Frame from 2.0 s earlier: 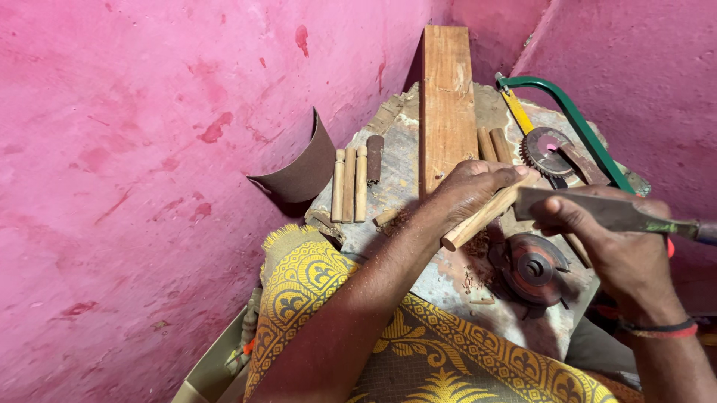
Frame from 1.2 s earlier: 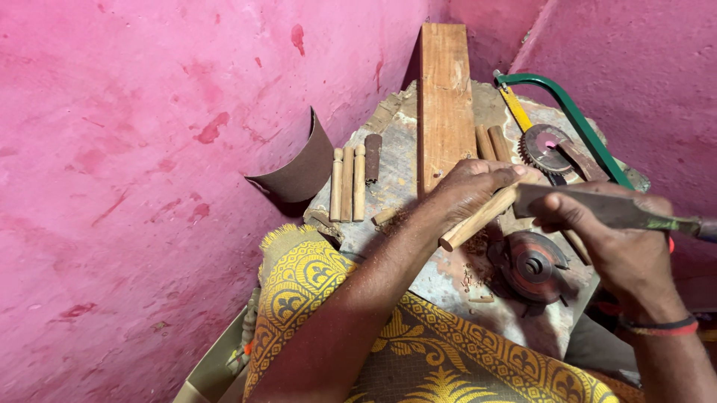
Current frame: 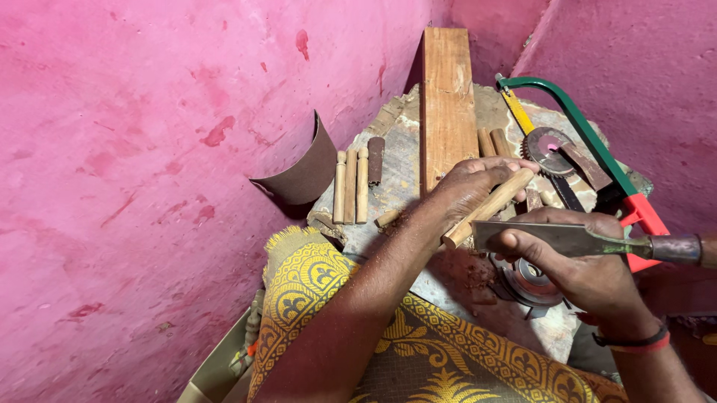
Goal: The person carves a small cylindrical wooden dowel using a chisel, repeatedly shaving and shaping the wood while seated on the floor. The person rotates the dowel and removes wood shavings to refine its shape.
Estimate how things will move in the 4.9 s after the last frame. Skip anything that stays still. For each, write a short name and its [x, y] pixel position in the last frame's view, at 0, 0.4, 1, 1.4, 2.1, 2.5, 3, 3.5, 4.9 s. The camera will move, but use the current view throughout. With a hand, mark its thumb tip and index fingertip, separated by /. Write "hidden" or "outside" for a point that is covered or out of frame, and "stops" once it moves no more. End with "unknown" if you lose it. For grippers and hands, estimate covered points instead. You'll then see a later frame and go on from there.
wide steel chisel: [605, 244] [631, 216] [612, 232] [620, 229] [622, 227] [614, 229] [621, 232] [629, 213] [638, 218]
right hand: [515, 238]/[506, 231] [552, 202]/[549, 198] [529, 226]/[525, 214] [543, 219]/[539, 213] [544, 214]/[541, 208] [534, 221]/[527, 217] [538, 219]/[534, 215] [551, 201]/[548, 198] [560, 203]/[556, 198]

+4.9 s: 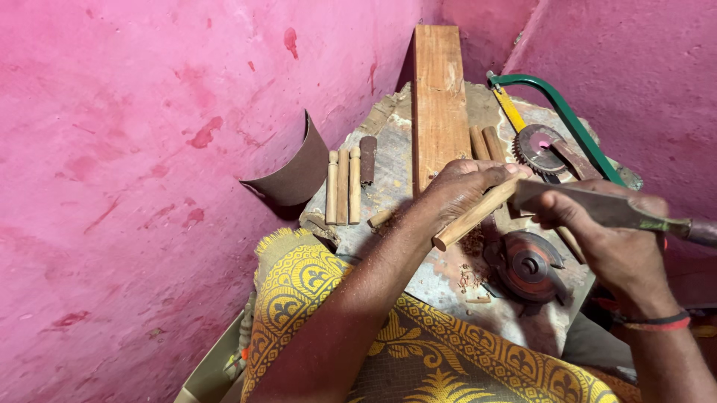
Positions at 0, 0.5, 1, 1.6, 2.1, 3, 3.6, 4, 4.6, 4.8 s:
wide steel chisel: [624, 213] [607, 227] [605, 230] [615, 227] [635, 208] [608, 229] [619, 223] [617, 216] [606, 224] [635, 208]
right hand: [548, 199]/[544, 195] [522, 222]/[518, 214] [519, 226]/[515, 219] [532, 217]/[530, 211] [555, 191]/[551, 191] [527, 218]/[522, 212] [534, 212]/[534, 204] [535, 205]/[531, 201] [526, 219]/[524, 212] [556, 194]/[555, 194]

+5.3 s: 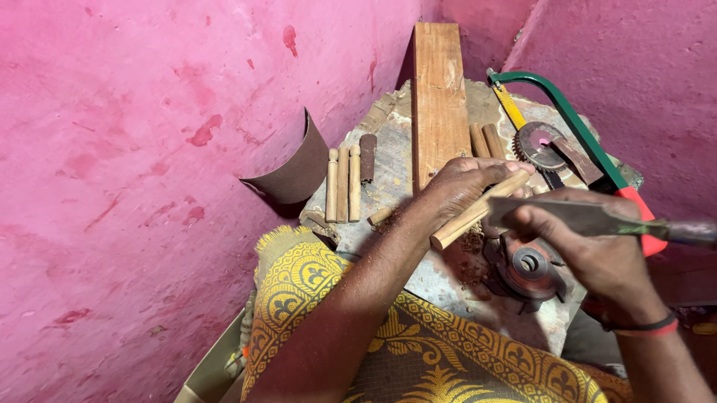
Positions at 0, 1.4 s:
right hand: [525, 215]/[522, 211] [515, 224]/[509, 215]

